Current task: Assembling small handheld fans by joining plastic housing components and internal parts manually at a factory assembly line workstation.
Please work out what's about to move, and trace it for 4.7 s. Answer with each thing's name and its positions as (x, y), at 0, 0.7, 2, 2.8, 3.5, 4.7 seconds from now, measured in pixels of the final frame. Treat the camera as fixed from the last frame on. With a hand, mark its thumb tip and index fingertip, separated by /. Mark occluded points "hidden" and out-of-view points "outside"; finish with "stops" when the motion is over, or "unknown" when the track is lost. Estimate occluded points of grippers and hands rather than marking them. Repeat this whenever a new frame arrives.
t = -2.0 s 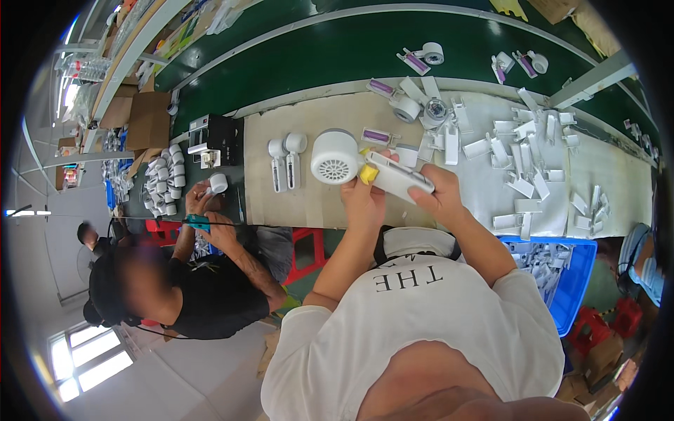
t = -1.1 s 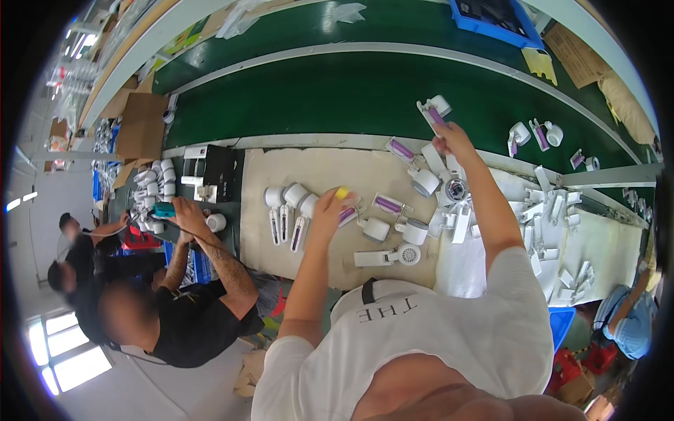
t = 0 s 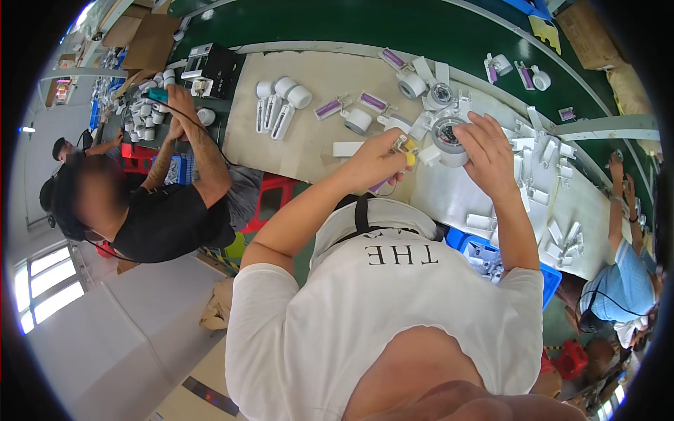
white handheld fan: (423, 154) (443, 146) (457, 136) (470, 176) (444, 146) (321, 120)
white plastic handle cover: hidden hidden (459, 176) (430, 180) (421, 150) (300, 137)
left hand: (406, 158)/(409, 151) (409, 177)/(406, 161) (418, 146)/(428, 140) (414, 161)/(413, 135) (399, 142)/(403, 125) (312, 124)/(307, 114)
right hand: (472, 147)/(456, 129) (452, 175)/(432, 138) (461, 193)/(470, 175) (430, 198)/(442, 166) (435, 171)/(435, 133) (382, 182)/(386, 177)

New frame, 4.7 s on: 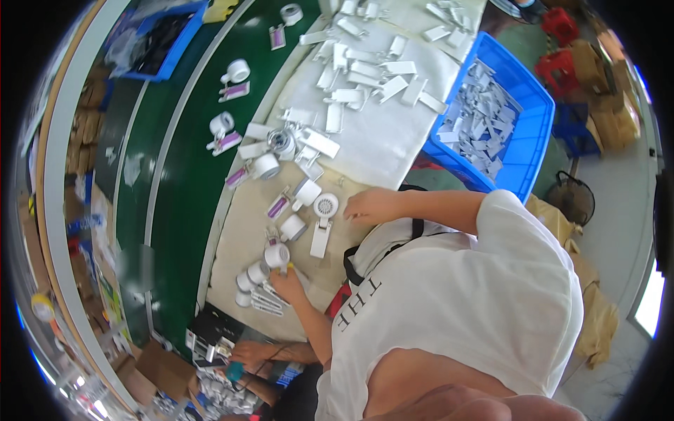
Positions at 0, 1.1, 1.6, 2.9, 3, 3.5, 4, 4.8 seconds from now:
white handheld fan: (282, 267) hidden hidden hidden hidden hidden hidden (265, 282)
bunch of white plastic covers: hidden (458, 113) (453, 114) (358, 110) stops
bunch of white plastic covers: hidden hidden hidden hidden hidden (460, 163) (462, 150) (408, 55)
left hand: (286, 266)/(275, 267) (426, 126)/(415, 133) (451, 105)/(445, 116) (366, 98)/(338, 91) (437, 105)/(424, 93) (441, 146)/(421, 150) (455, 132)/(457, 146) (406, 45)/(400, 52)
right hand: (356, 223)/(352, 217) (465, 87)/(473, 82) (460, 103)/(463, 104) (475, 79)/(482, 73) (497, 112)/(504, 113) (482, 154)/(488, 158) (477, 134)/(471, 139) (423, 31)/(413, 30)

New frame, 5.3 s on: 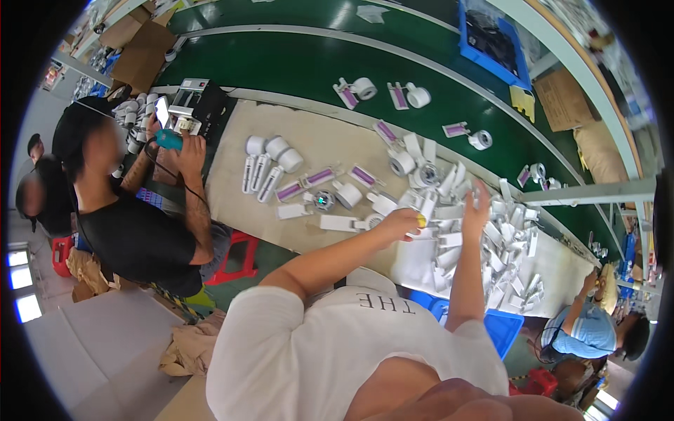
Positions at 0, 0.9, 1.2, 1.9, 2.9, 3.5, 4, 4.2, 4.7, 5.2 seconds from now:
white handheld fan: (355, 92) (362, 163) (386, 213) (399, 269) (424, 245) (386, 229) (381, 195) (386, 192) (383, 200) (386, 178)
white plastic handle cover: hidden hidden hidden hidden hidden hidden (455, 207) (421, 227) (405, 216) (410, 202)
left hand: (422, 224)/(425, 222) (308, 143)/(333, 140) (356, 182)/(382, 198) (398, 244)/(406, 250) (408, 249)/(407, 235) (388, 232)/(392, 237) (381, 199)/(388, 197) (381, 192)/(387, 186) (384, 201)/(385, 187) (389, 180)/(392, 164)
right hand: (469, 194)/(476, 183) (375, 164)/(364, 146) (412, 226)/(400, 204) (448, 271)/(429, 233) (445, 261)/(457, 236) (441, 229)/(440, 214) (454, 219)/(455, 201) (419, 241)/(426, 207) (400, 230)/(411, 198) (418, 211)/(423, 214)

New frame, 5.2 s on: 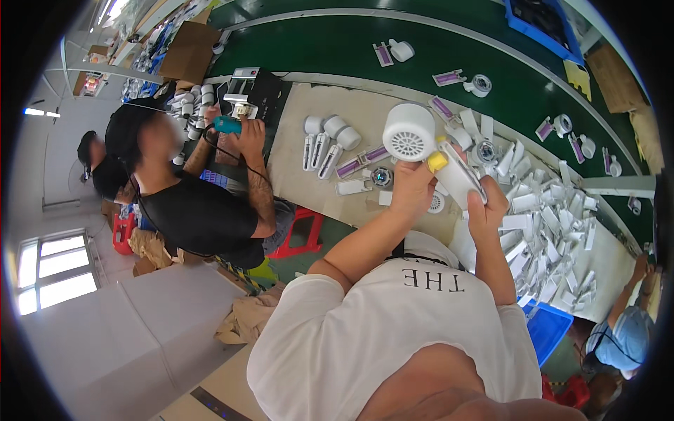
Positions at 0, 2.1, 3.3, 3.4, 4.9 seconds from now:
white handheld fan: (434, 154) (294, 145) stops
white handheld fan: (393, 52) (462, 215) (428, 169) (428, 169) (414, 153)
white plastic handle cover: hidden hidden (510, 159) (509, 159) (438, 177)
left hand: (436, 156)/(440, 140) (444, 215)/(440, 200) (422, 170)/(432, 168) (421, 171)/(431, 168) (417, 158)/(421, 146)
right hand: (467, 189)/(474, 192) (497, 221)/(490, 196) (510, 161)/(515, 155) (503, 168)/(508, 162) (442, 188)/(448, 188)

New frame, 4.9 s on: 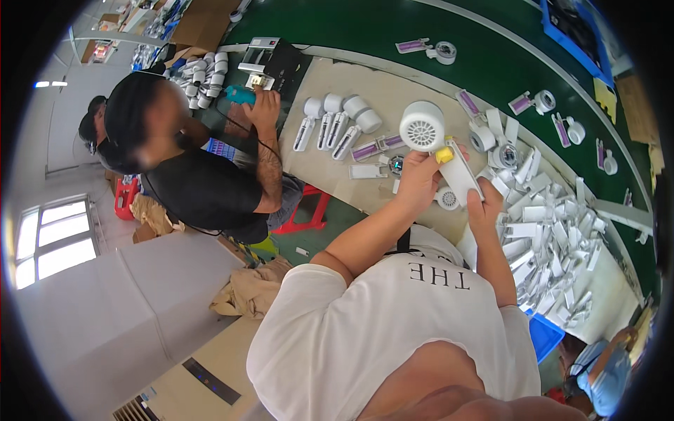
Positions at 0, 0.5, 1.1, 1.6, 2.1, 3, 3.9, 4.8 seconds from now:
white handheld fan: (441, 148) (293, 110) (297, 113) stops
white handheld fan: (430, 49) (430, 49) (431, 93) (486, 202) (476, 224) (486, 210) (457, 190) (445, 169)
white plastic handle cover: hidden hidden hidden hidden hidden hidden (483, 209) (472, 200)
left hand: (443, 154)/(449, 142) (297, 114)/(292, 113) (375, 90)/(389, 95) (456, 183)/(471, 176) (465, 187)/(476, 190) (469, 220)/(471, 203) (458, 192)/(468, 190) (440, 169)/(447, 159)
right hand: (464, 188)/(468, 187) (434, 75)/(435, 56) (464, 101)/(443, 92) (498, 216)/(514, 177) (512, 233)/(493, 209) (500, 230)/(503, 188) (483, 219)/(485, 197) (469, 214)/(481, 185)

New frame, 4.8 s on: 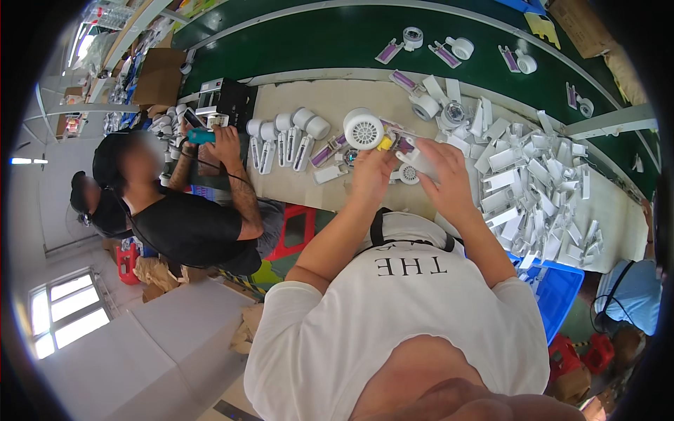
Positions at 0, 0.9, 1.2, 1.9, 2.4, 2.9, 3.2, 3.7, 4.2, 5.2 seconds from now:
white handheld fan: (385, 141) (391, 115) (350, 109) (348, 97) (372, 113) (384, 119) (384, 121) (389, 118) (373, 121) (371, 112)
white plastic handle cover: (421, 161) (422, 129) (378, 117) (378, 125) (416, 128) (419, 119) (418, 112) (421, 107) (393, 130) (402, 127)
left hand: (383, 143)/(387, 133) (388, 116)/(385, 96) (356, 110)/(357, 100) (351, 102)/(358, 91) (371, 110)/(377, 103) (380, 122)/(387, 115) (382, 122)/(389, 118) (386, 115)/(390, 111) (373, 124)/(380, 117) (371, 112)/(374, 101)
right hand: (425, 176)/(423, 142) (432, 136)/(436, 123) (383, 122)/(387, 116) (389, 127)/(391, 98) (409, 146)/(417, 120) (412, 138)/(414, 119) (407, 135)/(403, 124) (407, 120)/(406, 114) (398, 143)/(392, 109) (408, 133)/(415, 136)

